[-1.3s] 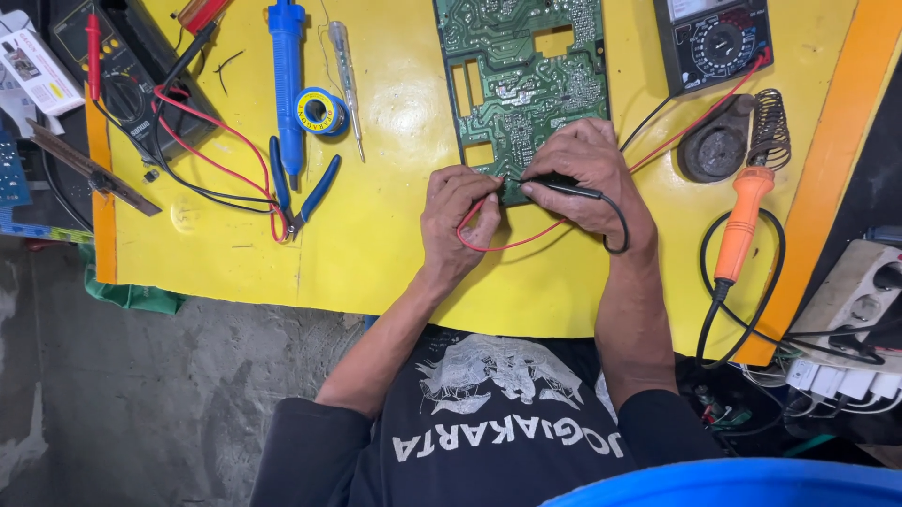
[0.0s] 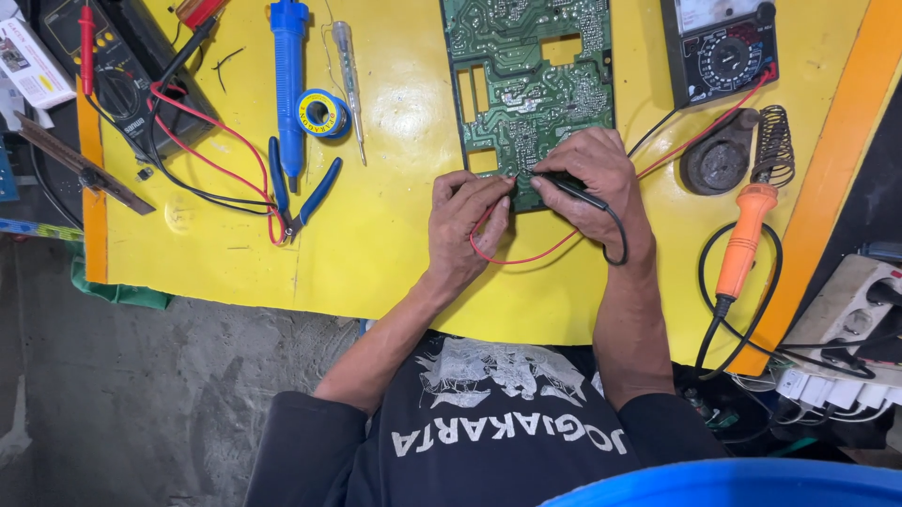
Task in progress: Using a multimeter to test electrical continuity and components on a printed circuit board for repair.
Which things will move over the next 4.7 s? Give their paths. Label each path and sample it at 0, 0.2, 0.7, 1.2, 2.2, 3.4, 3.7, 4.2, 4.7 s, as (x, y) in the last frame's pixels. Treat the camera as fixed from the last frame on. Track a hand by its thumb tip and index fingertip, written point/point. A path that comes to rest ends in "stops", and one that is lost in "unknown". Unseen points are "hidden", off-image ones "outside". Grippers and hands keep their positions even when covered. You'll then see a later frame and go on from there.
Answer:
left hand: (509, 198)/(515, 185) (508, 197)/(514, 184) (502, 194)/(508, 179) (507, 192)/(513, 177) (506, 185)/(511, 169) (510, 176)/(516, 160) (516, 176)/(521, 160) (514, 175)/(522, 159) (511, 172)/(515, 156)
right hand: (530, 176)/(536, 170) (530, 175)/(534, 169) (531, 174)/(535, 166) (527, 172)/(532, 164) (529, 167)/(535, 159) stops

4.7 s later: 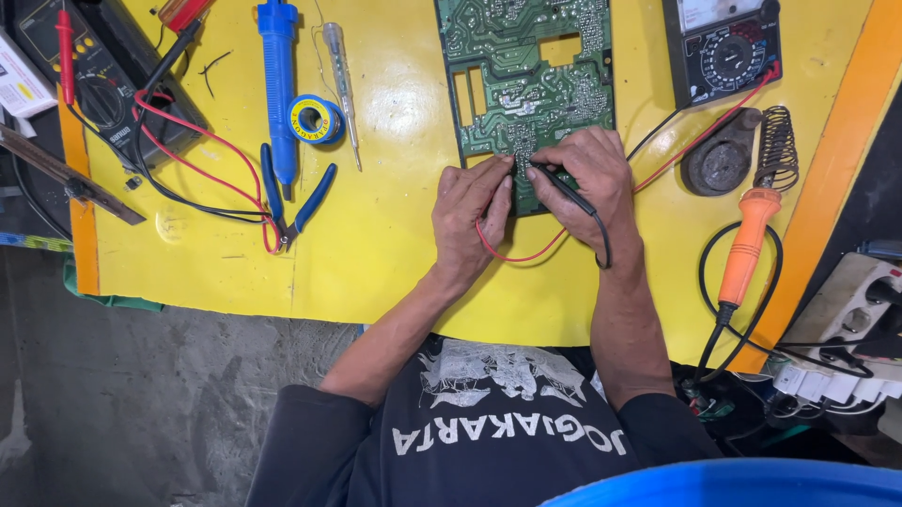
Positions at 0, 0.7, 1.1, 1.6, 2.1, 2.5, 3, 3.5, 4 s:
red multimeter probe: (490, 199) (492, 197) (492, 196) (498, 195) (496, 196) (497, 192) (500, 189) stops
left hand: (510, 178)/(514, 162) (510, 177)/(517, 159) (513, 177)/(519, 157) (519, 178)/(527, 161) (518, 178)/(524, 159) (519, 175)/(526, 156) (520, 171)/(527, 153) (523, 170)/(531, 151) (522, 164)/(531, 150)
right hand: (526, 166)/(534, 158) (526, 166)/(535, 158) (533, 162)/(542, 159) (534, 155)/(540, 151) (535, 154)/(541, 150) (537, 151)/(543, 147) stops

